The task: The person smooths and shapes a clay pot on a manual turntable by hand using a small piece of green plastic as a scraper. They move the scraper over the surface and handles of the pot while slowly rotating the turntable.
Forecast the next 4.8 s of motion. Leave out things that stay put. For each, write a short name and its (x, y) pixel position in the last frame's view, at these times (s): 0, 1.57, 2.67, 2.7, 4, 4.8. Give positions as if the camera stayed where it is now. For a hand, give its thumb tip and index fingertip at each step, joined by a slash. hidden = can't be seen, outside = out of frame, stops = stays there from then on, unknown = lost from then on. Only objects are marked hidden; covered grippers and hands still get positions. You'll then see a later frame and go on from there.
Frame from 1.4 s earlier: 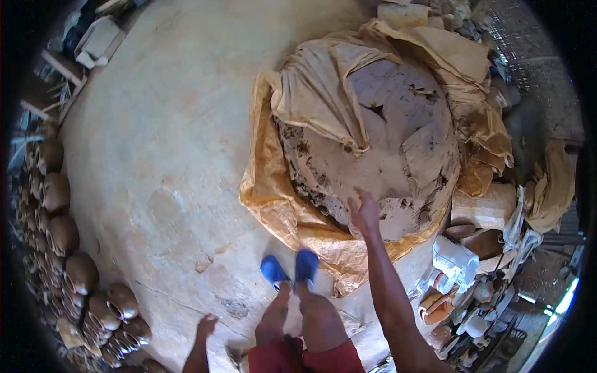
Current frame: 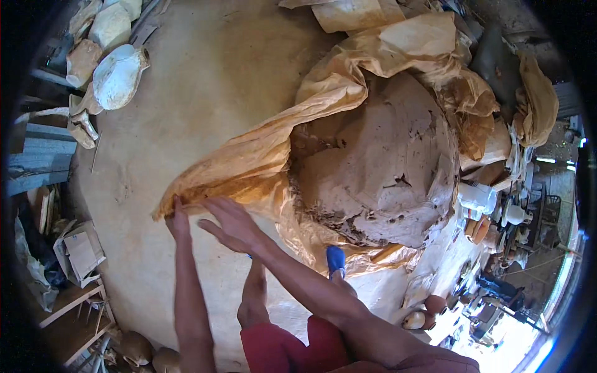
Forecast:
orange plastic tarp: (266, 154) (393, 44) (380, 34) (382, 31) (431, 77) (431, 77)
left hand: (180, 196)/(181, 196) (326, 76)/(336, 67) outside outside (360, 175)/(356, 160) (427, 279)/(424, 268)
right hand: (211, 223)/(216, 204) (269, 260)/(272, 264) (294, 151)/(289, 166) (288, 153)/(283, 169) (189, 319)/(184, 314) (330, 363)/(325, 359)

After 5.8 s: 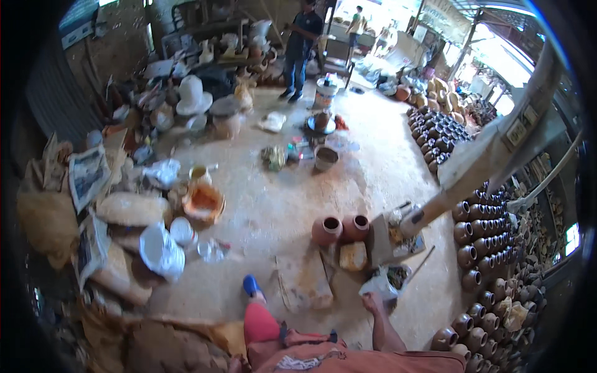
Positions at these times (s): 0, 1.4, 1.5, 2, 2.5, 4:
left hand: (239, 350)/(239, 351) (220, 145)/(220, 146) (217, 135)/(217, 136) (222, 99)/(222, 100) (242, 98)/(241, 99) (304, 109)/(303, 112)
right hand: (358, 298)/(360, 297) (302, 153)/(305, 151) (297, 159)/(300, 160) (279, 135)/(281, 138) (292, 133)/(292, 137) (284, 117)/(283, 120)

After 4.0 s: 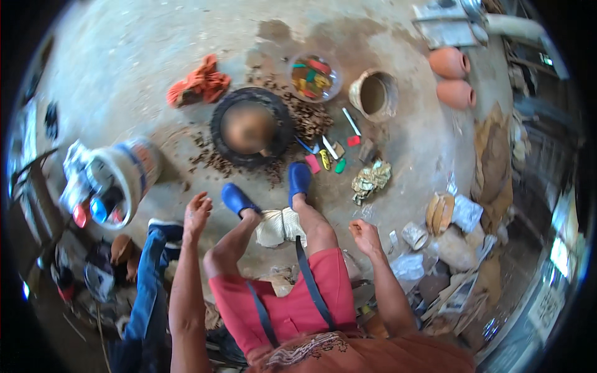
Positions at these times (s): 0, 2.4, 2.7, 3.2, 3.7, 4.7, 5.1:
gray-brown sponge: (368, 150) hidden hidden hidden hidden (269, 97) (260, 110)
left hand: (208, 200)/(207, 194) (208, 126)/(202, 124) (209, 129)/(204, 126) (204, 133)/(201, 132) (203, 137)/(203, 132) (206, 121)/(208, 120) (209, 154)/(211, 152)
right hand: (351, 226)/(352, 223) (376, 86)/(383, 83) (388, 83)/(393, 75) (395, 82)/(405, 78) (389, 85)/(399, 80) (272, 106)/(274, 89) (265, 115)/(265, 102)

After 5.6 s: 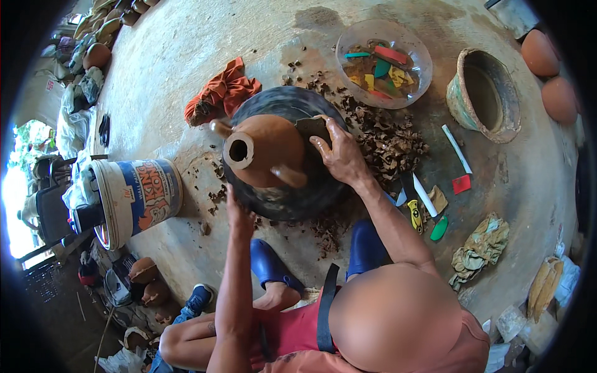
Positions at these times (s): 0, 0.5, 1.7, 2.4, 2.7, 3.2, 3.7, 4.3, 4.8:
gray-brown sponge: (312, 130) (308, 142) (301, 171) (309, 175) (332, 137) (321, 141) (299, 179) (319, 171) (280, 157)
left hand: (226, 184)/(242, 188) (252, 203)/(277, 199) (231, 184)/(238, 178) (246, 202)/(251, 197) (282, 212)/(299, 206) (246, 198)/(263, 191) (251, 201)/(259, 195) (269, 208)/(287, 201) (275, 206)/(295, 199)
right hand: (314, 137)/(319, 118) (310, 151)/(316, 128) (305, 183)/(292, 166) (315, 187)/(293, 178) (334, 149)/(344, 114) (323, 151)/(320, 126) (304, 194)/(290, 181) (326, 186)/(312, 172) (292, 175)/(287, 152)

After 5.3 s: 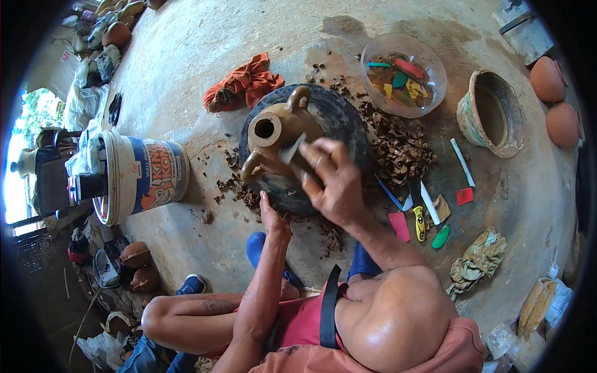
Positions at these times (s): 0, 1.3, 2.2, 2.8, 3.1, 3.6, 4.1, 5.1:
gray-brown sponge: (298, 155) (475, 204) (474, 213) stops
green plastic scraper: (441, 237) (441, 237) (441, 237) (439, 245) (452, 221) (454, 196) (410, 78) (357, 95)
left hand: (259, 192)/(271, 187) (251, 174)/(249, 167) (262, 179)/(249, 165) (265, 181)/(257, 171) (258, 181)/(252, 180) (245, 187)/(241, 185) (264, 186)/(258, 179) (250, 169)/(245, 166)
right hand: (307, 174)/(304, 145) (477, 206)/(487, 192) (454, 227)/(457, 223) (438, 249)/(446, 240) (448, 227)/(451, 223) (453, 202)/(456, 198) (415, 83)/(411, 79) (361, 102)/(361, 98)

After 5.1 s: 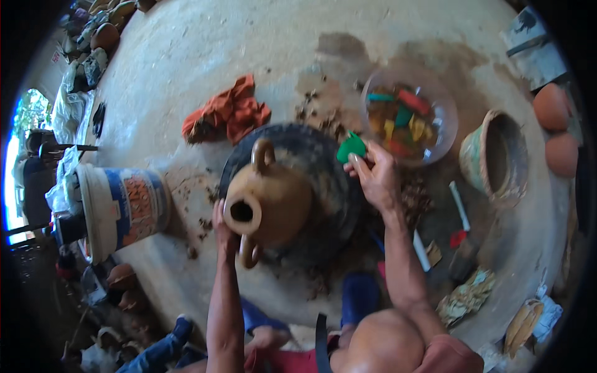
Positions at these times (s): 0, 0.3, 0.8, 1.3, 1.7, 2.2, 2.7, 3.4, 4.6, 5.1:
two-handled clay pot: (268, 203) (268, 203) (266, 204) (267, 210) (259, 204) (275, 213) (277, 214) (283, 211) (265, 199) (262, 194)
dark round turntable: (290, 196) (291, 198) (292, 199) (292, 204) (287, 200) (295, 208) (297, 208) (302, 208) (289, 203) (292, 197)
green plastic scraper: (352, 147) (317, 170) (316, 190) (324, 203) (311, 192) (321, 197) (319, 206) (328, 208) (314, 210) (358, 195)
left hand: (228, 207)/(224, 202) (235, 237)/(237, 221) (245, 233)/(240, 219) (238, 244)/(248, 236) (217, 216)/(225, 208) (254, 246)/(269, 240) (278, 254)/(296, 252) (238, 234)/(258, 224) (223, 229)/(240, 223) (222, 203)/(231, 198)
right hand: (354, 149)/(354, 143) (322, 175)/(319, 167) (319, 191)/(317, 185) (323, 205)/(323, 197) (316, 193)/(313, 185) (326, 202)/(325, 194) (319, 208)/(319, 200) (325, 211)/(323, 203) (316, 219)/(318, 208) (353, 197)/(355, 189)

